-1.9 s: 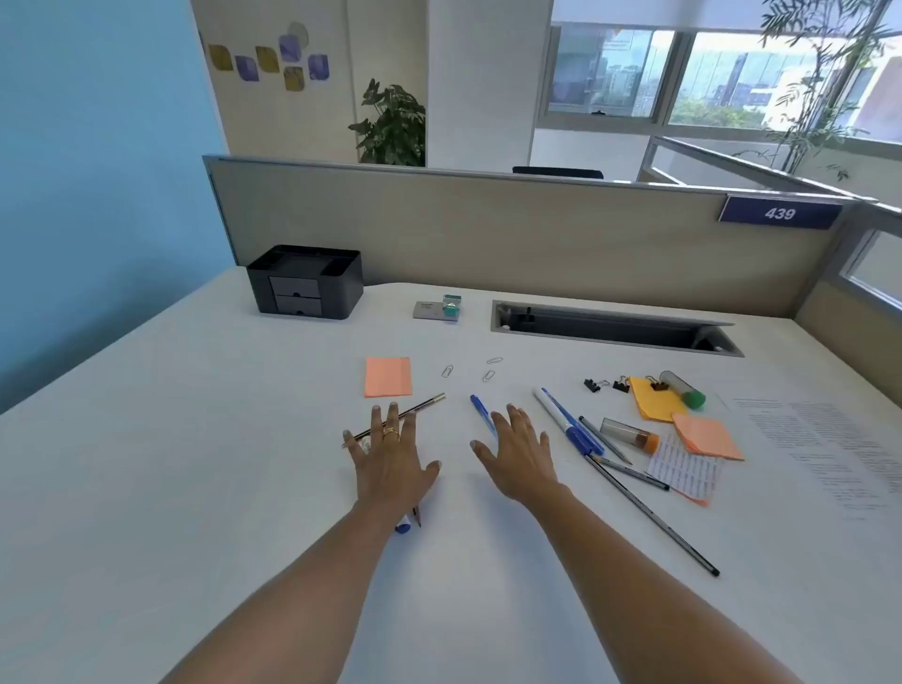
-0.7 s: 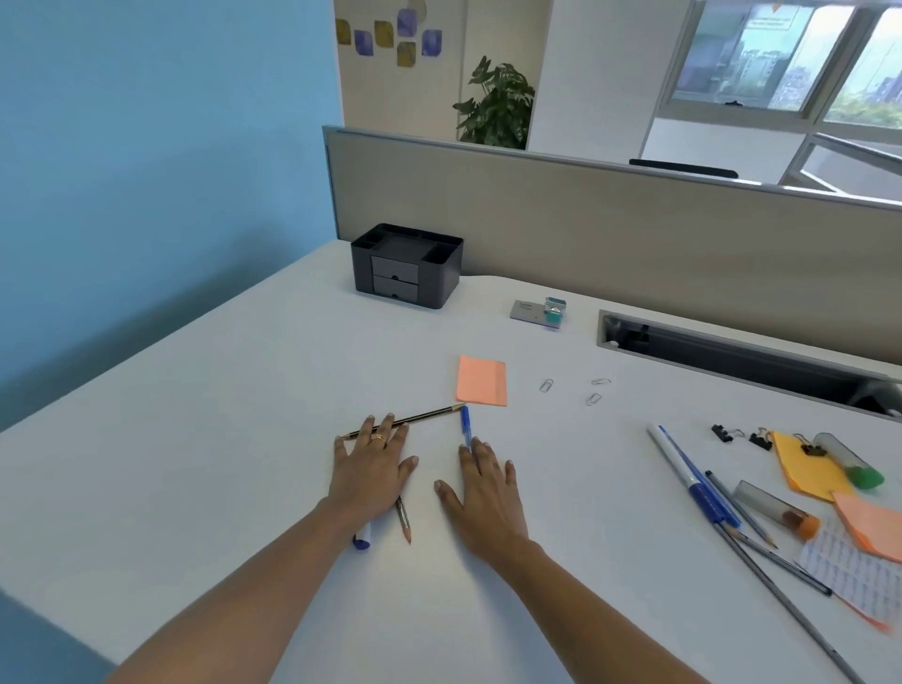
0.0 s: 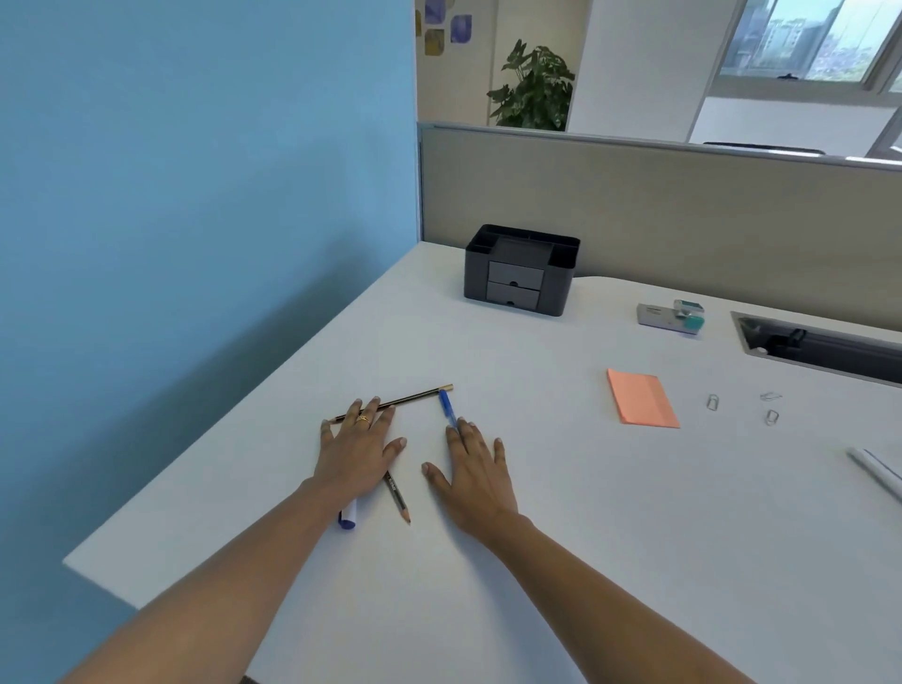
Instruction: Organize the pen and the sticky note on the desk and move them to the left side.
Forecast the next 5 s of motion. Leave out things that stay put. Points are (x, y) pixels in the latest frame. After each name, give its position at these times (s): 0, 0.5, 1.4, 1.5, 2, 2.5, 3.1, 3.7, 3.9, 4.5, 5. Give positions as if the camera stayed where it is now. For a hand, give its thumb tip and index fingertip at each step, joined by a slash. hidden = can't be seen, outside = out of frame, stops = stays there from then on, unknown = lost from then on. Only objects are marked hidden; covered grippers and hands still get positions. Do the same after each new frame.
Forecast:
black pencil with gold end: (390, 403) (351, 394) (343, 389) stops
white marker with red label and blue cap: (348, 512) (301, 498) (303, 454) (303, 454) (303, 454) (303, 454) (303, 454) (303, 454) (306, 424) (287, 508) (291, 482)
grey and black pencil: (393, 491) (356, 480) (339, 462) (339, 462) (339, 462) (339, 462) (339, 462) (363, 496) (363, 496) (334, 499) (336, 502)
blue ballpoint pen: (448, 410) (394, 403) (397, 425) (397, 425) (397, 425) (397, 425) (397, 425) (397, 425) (381, 402) (333, 433) (333, 394)
salmon sticky note pad: (643, 399) (643, 399) (643, 399) (643, 399) (643, 399) (642, 399) (553, 407) (436, 409) (410, 407) (379, 409) (381, 408)
metal paper clips: (753, 405) (753, 405) (753, 405) (753, 405) (712, 403) (684, 409) hidden hidden hidden hidden hidden
left hand: (401, 433)/(390, 401) (357, 422)/(347, 392) (528, 429)/(518, 398) (560, 434)/(550, 401) (638, 426)/(627, 389) (638, 427)/(629, 401) (541, 427)/(529, 399) (418, 433)/(410, 415) (393, 437)/(389, 414) (360, 441)/(352, 415) (378, 435)/(369, 402)
right hand: (427, 459)/(450, 421) (374, 451)/(397, 412) (549, 431)/(566, 402) (588, 427)/(605, 399) (721, 400)/(747, 385) (701, 392)/(711, 377) (595, 408)/(606, 387) (434, 418)/(465, 389) (404, 427)/(436, 393) (371, 435)/(403, 397) (386, 436)/(416, 396)

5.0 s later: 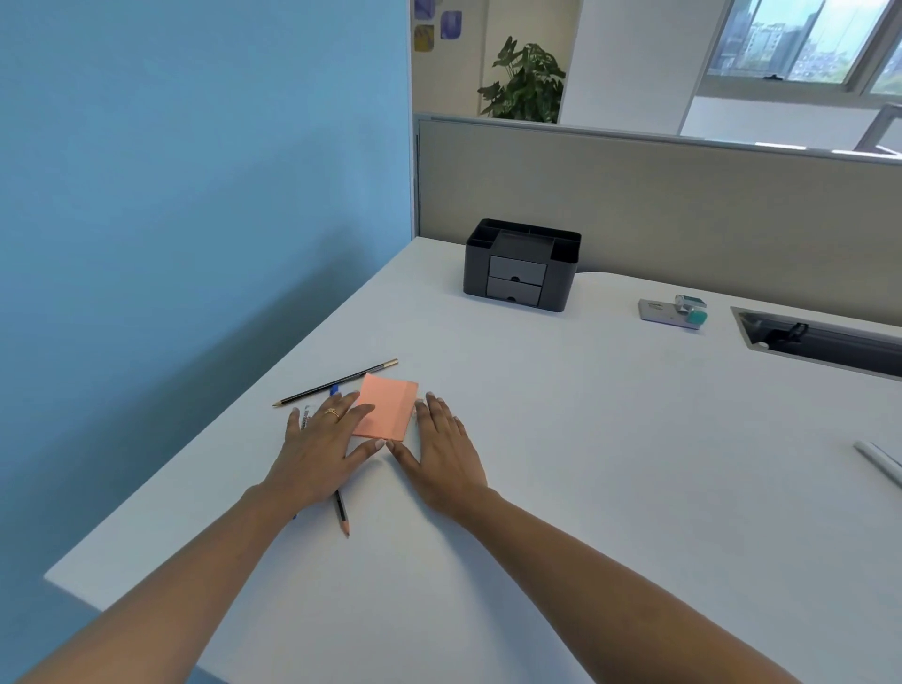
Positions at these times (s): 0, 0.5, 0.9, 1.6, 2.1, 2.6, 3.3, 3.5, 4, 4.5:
white marker with red label and blue cap: (292, 487) (295, 461) stops
grey and black pencil: (340, 506) (328, 474) stops
blue ballpoint pen: (334, 394) (335, 430) stops
white marker with blue cap: (882, 463) (882, 463) (882, 463) (882, 463) outside (832, 494) (590, 478) (526, 474) (513, 465) (464, 439)
blue ballpoint pen: outside outside outside outside outside (862, 491) (561, 481) (503, 481) hidden hidden
short grey pencil: outside outside outside outside hidden hidden (645, 465) (568, 450) (520, 448) (464, 432)
long black striped pencil: outside outside outside outside outside outside (748, 511) (675, 498) (688, 570) (575, 535)
clear tube with orange cap: outside outside outside outside outside outside (723, 465) (656, 451) (614, 448) (531, 426)
left hand: (383, 435)/(373, 402) (511, 476)/(479, 432) (737, 552)/(664, 481) outside/(901, 497) outside outside/(892, 493) (594, 516)/(601, 484) (530, 512)/(531, 482) (528, 495)/(508, 458) (439, 503)/(464, 457)
right hand: (391, 436)/(421, 394) (501, 464)/(523, 423) (698, 522)/(709, 480) outside outside outside (708, 492)/(702, 446) (638, 477)/(636, 433) (584, 521)/(576, 457) (529, 465)/(518, 436)

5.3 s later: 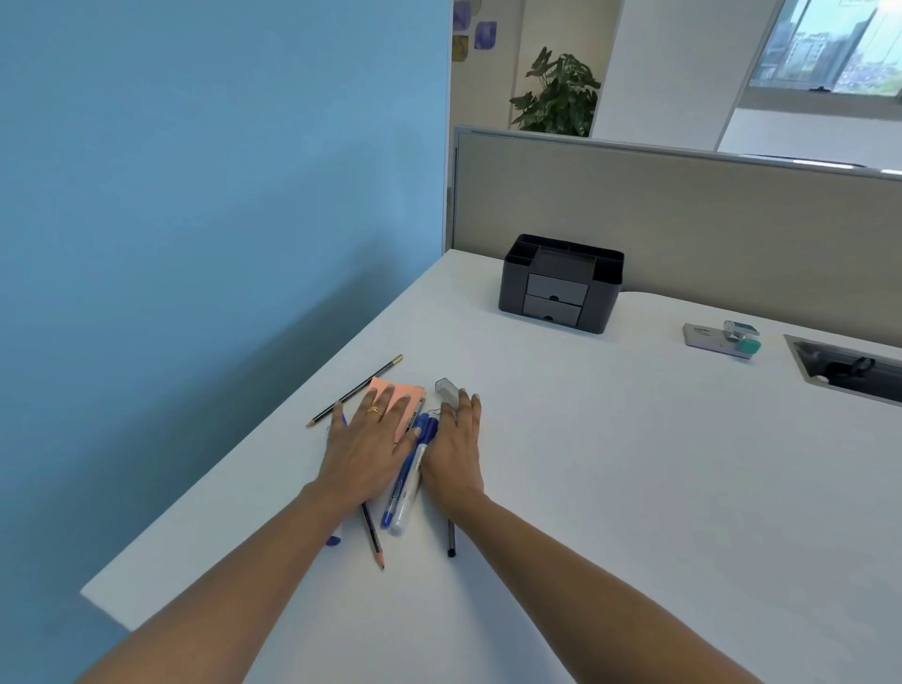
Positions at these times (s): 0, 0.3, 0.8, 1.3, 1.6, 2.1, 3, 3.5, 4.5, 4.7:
white marker with red label and blue cap: (333, 537) (335, 527) (332, 493) stops
grey and black pencil: (369, 525) (368, 527) (361, 502) stops
blue ballpoint pen: (342, 429) (331, 420) (341, 451) stops
salmon sticky note pad: (396, 401) (384, 402) (375, 405) stops
short grey pencil: (430, 428) (404, 417) stops
long black striped pencil: (451, 533) (421, 517) (424, 481) (431, 491) stops
clear tube with orange cap: (448, 392) (436, 386) (443, 388) (428, 390) stops
left hand: (415, 421)/(406, 386) (400, 428)/(388, 396) (390, 429)/(383, 394) (386, 426)/(381, 393) (389, 430)/(384, 396) (457, 452)/(450, 413) (901, 613)/(859, 551) outside outside outside
right hand: (439, 426)/(444, 391) (428, 423)/(420, 394) (443, 412)/(443, 394) (434, 411)/(437, 389) (439, 417)/(444, 395) (474, 457)/(480, 425) outside outside outside outside

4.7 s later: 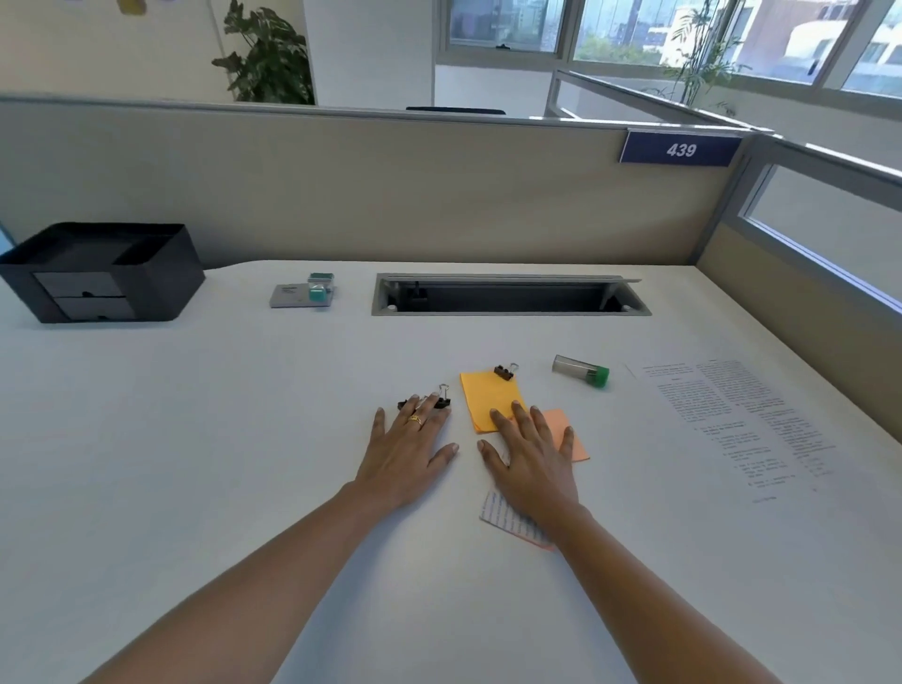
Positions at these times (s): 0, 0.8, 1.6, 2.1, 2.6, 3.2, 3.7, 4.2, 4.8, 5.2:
clear tube with green cap: (581, 371) (581, 371) (581, 371) (581, 371) (581, 371) (581, 371) (581, 371) (581, 371) (570, 368) (469, 388)
yellow sticky note pad: (492, 401) (183, 467) outside outside outside stops
salmon sticky note pad: (561, 436) (276, 484) (48, 485) (19, 453) (2, 455) outside outside stops
note pad with printed backing: (514, 515) (179, 625) outside outside outside outside outside stops
black binder clip: (404, 405) (10, 527) outside outside outside outside outside stops
black binder clip: (443, 401) (78, 498) outside outside outside outside stops
black binder clip: (505, 372) (219, 421) outside outside outside stops
left hand: (459, 440)/(447, 400) (48, 576)/(89, 491) outside outside outside outside (103, 535)/(108, 481) (294, 483)/(281, 440) (293, 482)/(281, 439) (261, 509)/(261, 481)
right hand: (482, 439)/(494, 403) (141, 537)/(193, 470) outside outside outside outside (155, 502)/(192, 448) (448, 424)/(474, 392) (568, 395)/(563, 365) (485, 401)/(475, 376)

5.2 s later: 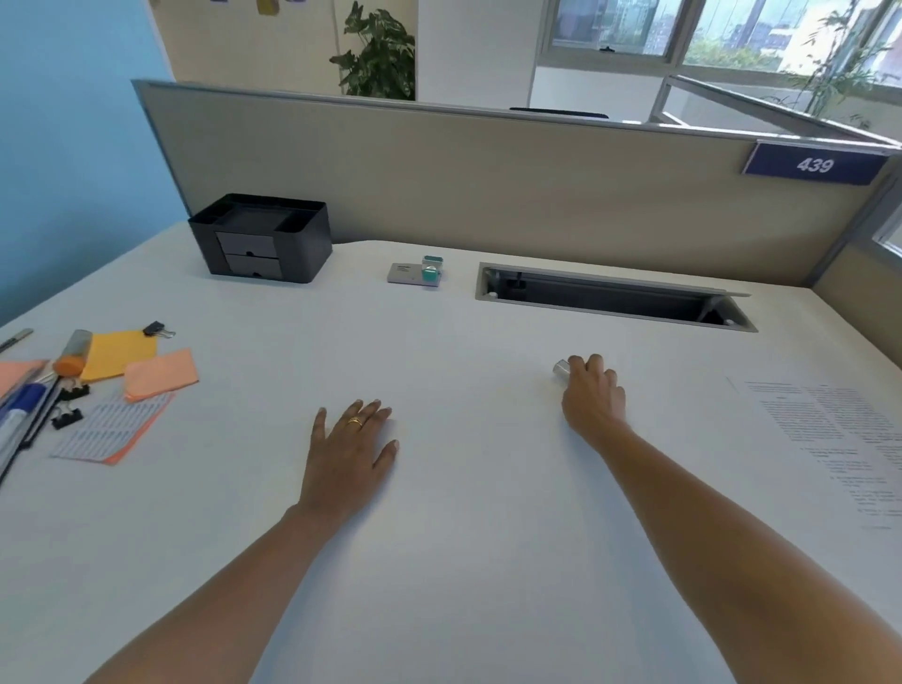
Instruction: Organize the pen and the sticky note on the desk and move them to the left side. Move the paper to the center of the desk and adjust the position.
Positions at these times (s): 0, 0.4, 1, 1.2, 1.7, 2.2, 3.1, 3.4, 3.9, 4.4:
clear tube with green cap: (569, 374) (336, 371) (110, 381) (74, 399) stops
printed sheet of paper: (839, 451) (839, 451) (839, 451) (839, 451) (839, 451) (839, 451) (839, 451) (839, 451) (858, 467) (847, 476)
left hand: (393, 443)/(385, 424) (182, 460)/(168, 443) (126, 455)/(86, 424) (125, 456)/(88, 427) (125, 462)/(98, 445) (224, 474)/(205, 436) (661, 513)/(644, 459) (766, 503)/(736, 461) (858, 474)/(834, 490) (862, 459)/(829, 466)
right hand: (585, 388)/(575, 365) (342, 376)/(341, 351) (114, 374)/(126, 380) (132, 381)/(132, 389) (188, 415)/(187, 416) (259, 487)/(270, 444) (724, 482)/(741, 463) (884, 486)/(893, 471) outside (897, 487)/outside

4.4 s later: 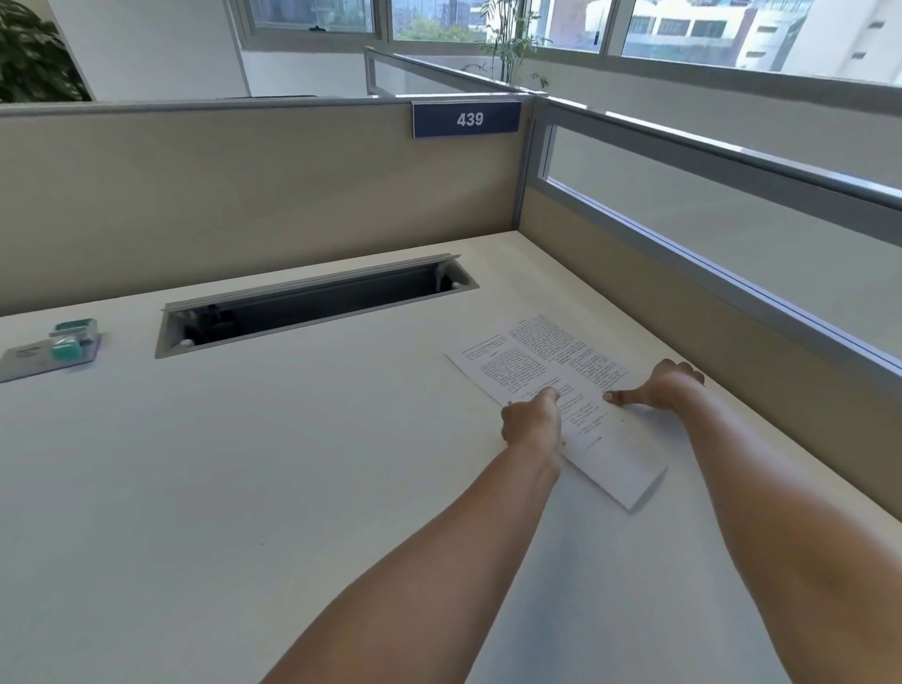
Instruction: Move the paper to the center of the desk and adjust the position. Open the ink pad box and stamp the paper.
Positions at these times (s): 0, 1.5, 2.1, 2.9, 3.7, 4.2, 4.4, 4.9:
printed sheet of paper: (567, 398) (236, 479) (171, 525) (184, 518) (203, 518) (225, 510) stops
left hand: (554, 393)/(541, 405) (70, 550)/(76, 543) outside outside outside outside outside outside
right hand: (597, 394)/(664, 381) (280, 512)/(308, 511) (181, 575)/(219, 524) (183, 597)/(182, 576) (178, 605)/(179, 588) (81, 589)/(119, 569) outside/(34, 513) outside/(48, 335)

